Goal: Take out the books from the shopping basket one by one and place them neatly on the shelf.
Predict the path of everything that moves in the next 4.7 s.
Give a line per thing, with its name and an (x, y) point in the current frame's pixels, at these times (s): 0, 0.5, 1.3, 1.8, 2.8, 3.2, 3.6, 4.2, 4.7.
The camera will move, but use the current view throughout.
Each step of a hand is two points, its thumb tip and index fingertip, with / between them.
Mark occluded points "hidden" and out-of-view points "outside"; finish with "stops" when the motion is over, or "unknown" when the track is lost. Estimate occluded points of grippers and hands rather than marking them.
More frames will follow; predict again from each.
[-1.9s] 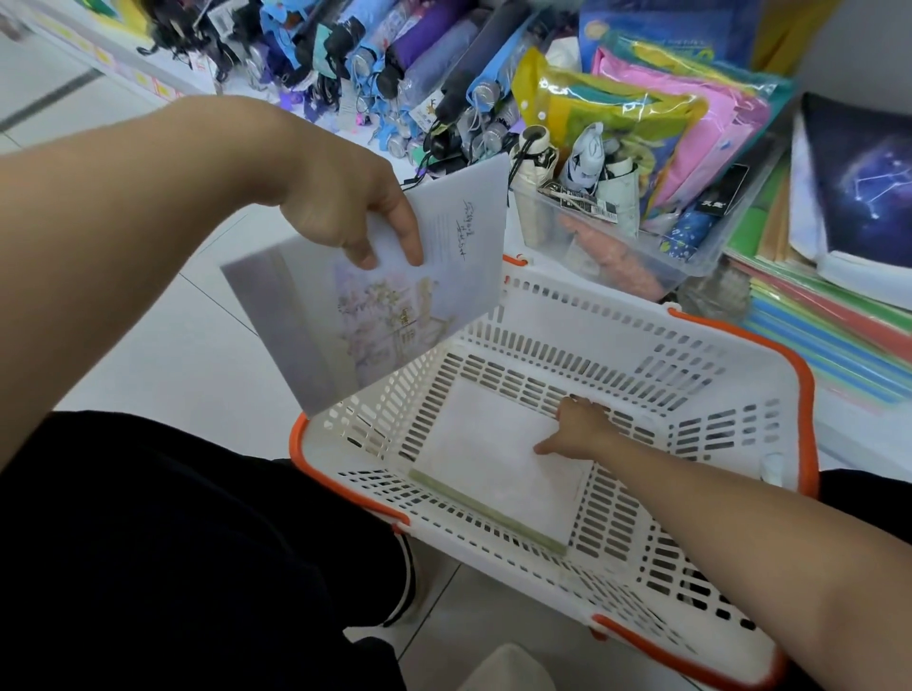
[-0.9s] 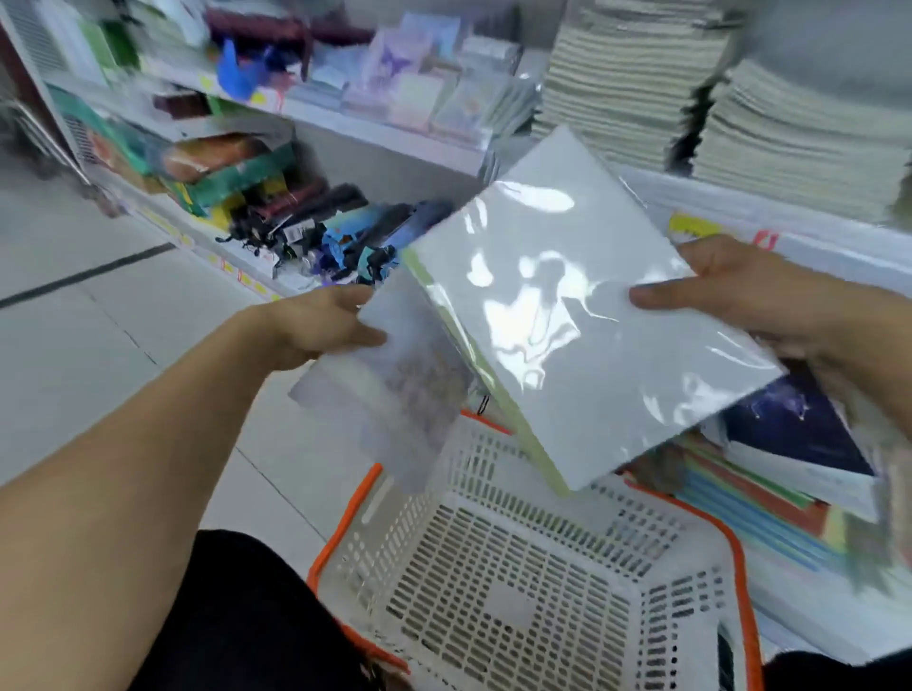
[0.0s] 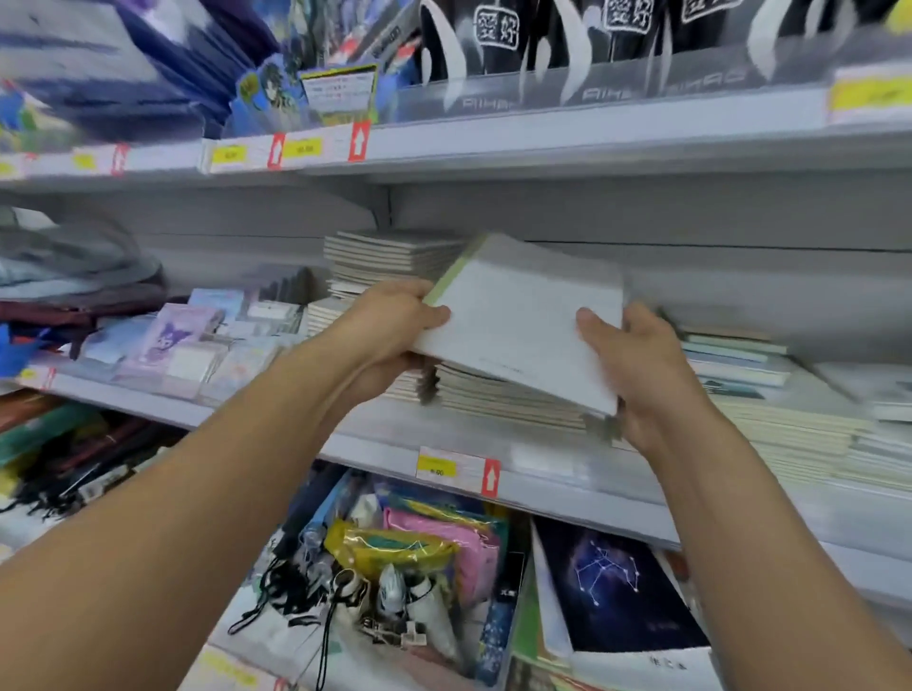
white notebook with green spine: (524, 316) (525, 321) (536, 320) (539, 321) (541, 323) (530, 324) (529, 323) (532, 324) (543, 325)
stack of large white notebooks: (506, 399) (506, 399) (527, 381) (534, 383) (526, 382) (520, 381) (519, 381) (523, 382) (530, 382)
left hand: (447, 321)/(460, 303) (494, 334)/(448, 304) (456, 312)/(457, 333) (454, 307)/(439, 324) (481, 302)/(445, 318) (498, 387)/(468, 337) (490, 380)/(467, 340) (456, 298)/(437, 341) (498, 422)/(480, 366)
right hand: (578, 309)/(580, 305) (553, 355)/(578, 370) (600, 322)/(580, 341) (621, 301)/(569, 324) (552, 354)/(584, 332) (541, 369)/(565, 347) (558, 364)/(570, 355) (605, 315)/(586, 352) (558, 416)/(572, 397)

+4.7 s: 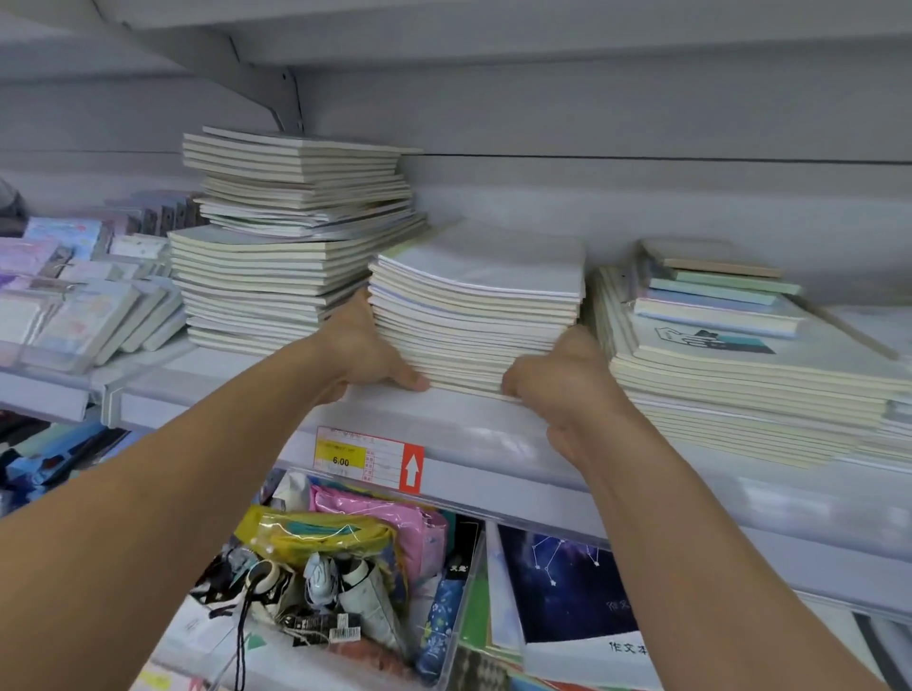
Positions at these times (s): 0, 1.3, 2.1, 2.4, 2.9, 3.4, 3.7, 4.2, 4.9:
left hand: (429, 390)/(411, 317) (417, 366)/(407, 336) (417, 348)/(406, 332) (414, 345)/(407, 323) (419, 351)/(404, 314) (425, 327)/(415, 321) (416, 325)/(412, 302) (414, 301)/(406, 292) (408, 316)/(403, 285)
right hand: (506, 382)/(525, 355) (541, 373)/(549, 369) (513, 356)/(532, 349) (524, 367)/(533, 361) (525, 372)/(529, 368) (531, 341)/(545, 363) (557, 347)/(554, 349) (530, 325)/(568, 329) (519, 304)/(552, 322)

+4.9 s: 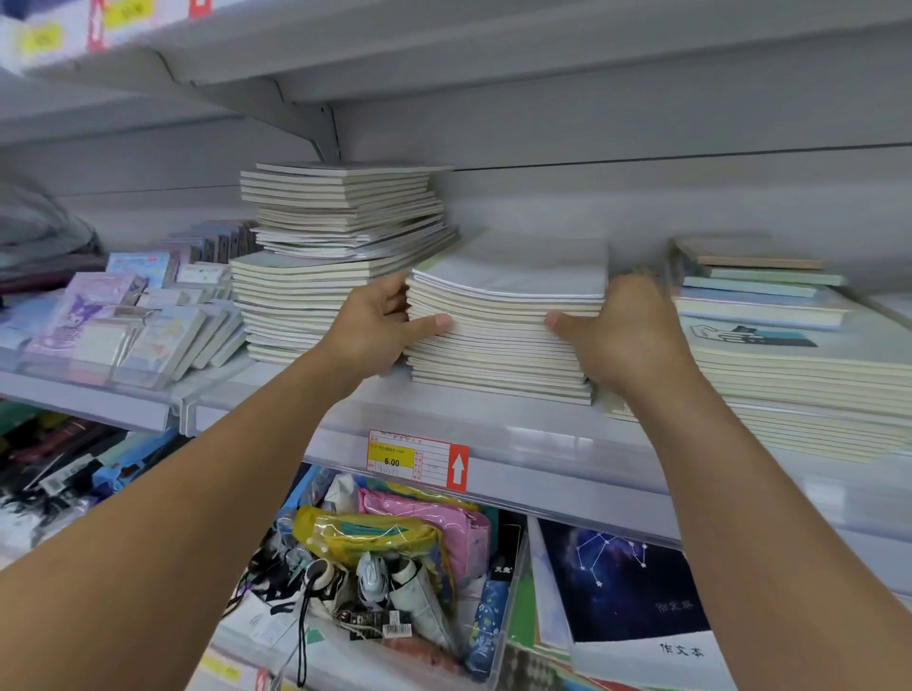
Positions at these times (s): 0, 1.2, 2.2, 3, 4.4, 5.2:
white notebook with green spine: (516, 266) (516, 265) (535, 262) (516, 274) stops
stack of large white notebooks: (502, 342) (504, 343) (514, 336) (479, 341) stops
left hand: (447, 324)/(441, 296) (448, 256)/(423, 255) (532, 382)/(502, 256) (279, 296)/(254, 286) (268, 309)/(254, 303) (280, 337)/(274, 319)
right hand: (553, 308)/(586, 324) (559, 273)/(598, 255) (530, 322)/(541, 327) (357, 364)/(390, 392) (333, 330)/(367, 365) (352, 332)/(367, 371)

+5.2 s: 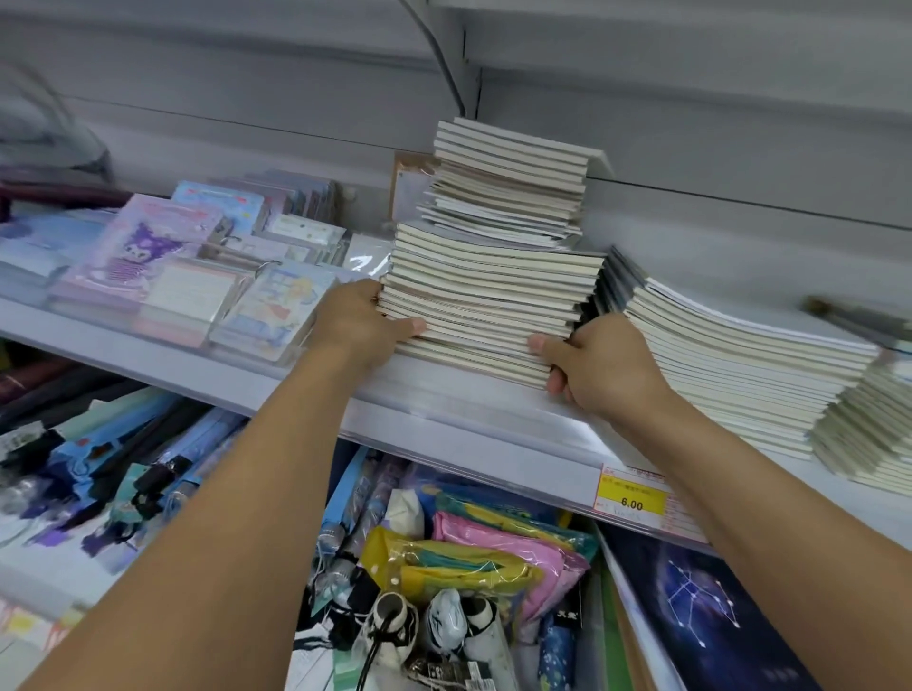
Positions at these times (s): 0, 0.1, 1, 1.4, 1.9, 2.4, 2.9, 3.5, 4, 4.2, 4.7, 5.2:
left hand: (424, 324)/(406, 301) (432, 324)/(406, 304) (408, 339)/(393, 320) (418, 362)/(382, 329) (423, 343)/(378, 329) (413, 330)/(379, 322) (406, 328)/(382, 312) (443, 306)/(381, 312) (455, 314)/(392, 317) (458, 312)/(389, 310) (437, 264)/(383, 299) (469, 269)/(428, 244)
right hand: (530, 335)/(557, 384) (527, 335)/(554, 383) (536, 350)/(572, 375) (526, 376)/(573, 406) (533, 350)/(571, 380) (534, 352)/(567, 379) (542, 321)/(562, 372) (556, 326)/(580, 358) (546, 333)/(580, 368) (541, 329)/(580, 366) (551, 286)/(576, 324) (552, 252)/(634, 263)

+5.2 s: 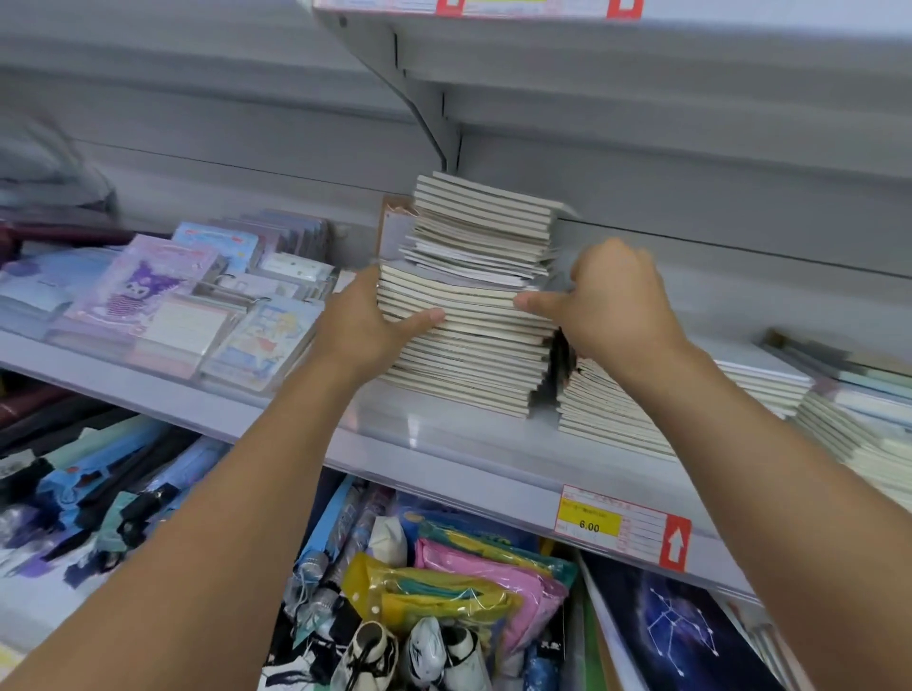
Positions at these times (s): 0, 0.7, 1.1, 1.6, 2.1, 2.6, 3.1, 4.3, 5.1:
stack of small notebooks: (482, 231) (486, 229) (492, 228) (509, 234) (501, 243) (507, 238) (513, 233) (509, 235) (498, 231)
left hand: (442, 307)/(407, 284) (473, 254)/(450, 228) (466, 266)/(435, 237) (500, 141)/(460, 216) (407, 127)/(407, 193) (438, 131)/(455, 205) (437, 141)/(417, 201) (433, 147)/(441, 181) (412, 150)/(416, 192)
right hand: (516, 292)/(586, 304) (483, 278)/(523, 274) (506, 282)/(528, 277) (650, 142)/(606, 203) (603, 167)/(547, 227) (604, 174)/(555, 213) (608, 161)/(547, 209) (586, 187)/(538, 205) (545, 229)/(531, 265)

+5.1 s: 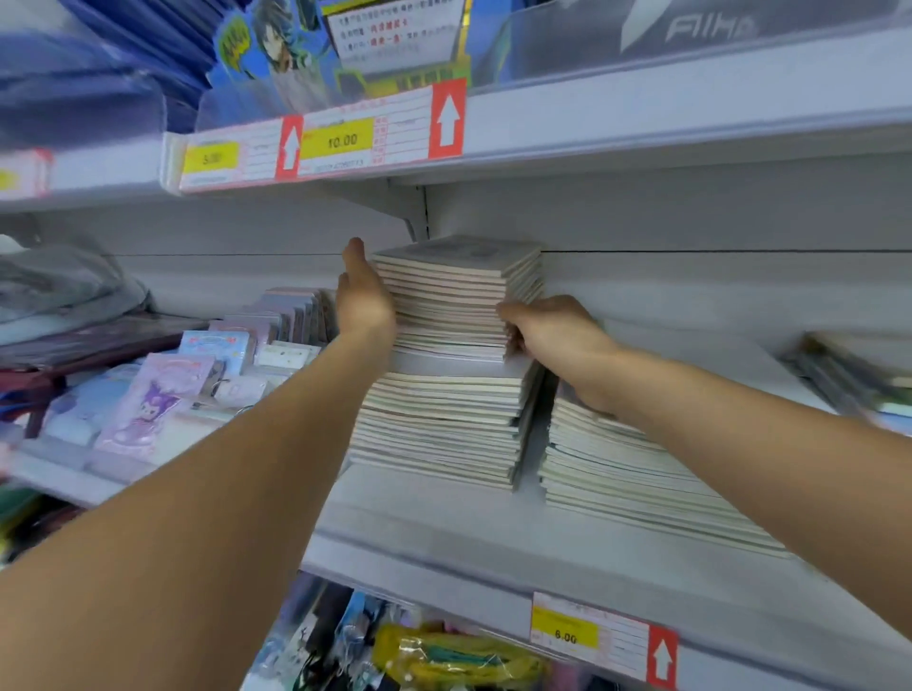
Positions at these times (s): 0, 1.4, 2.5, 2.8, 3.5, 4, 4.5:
left hand: (352, 242)/(375, 269) (408, 328)/(387, 314) (414, 321)/(392, 322) (426, 332)/(410, 317) (450, 341)/(406, 318) (451, 342)/(395, 315) (440, 312)/(409, 313)
right hand: (498, 294)/(494, 329) (478, 304)/(518, 348) (494, 325)/(510, 344) (512, 352)/(504, 328) (493, 320)/(501, 326) (487, 337)/(498, 344) (496, 335)/(505, 337)

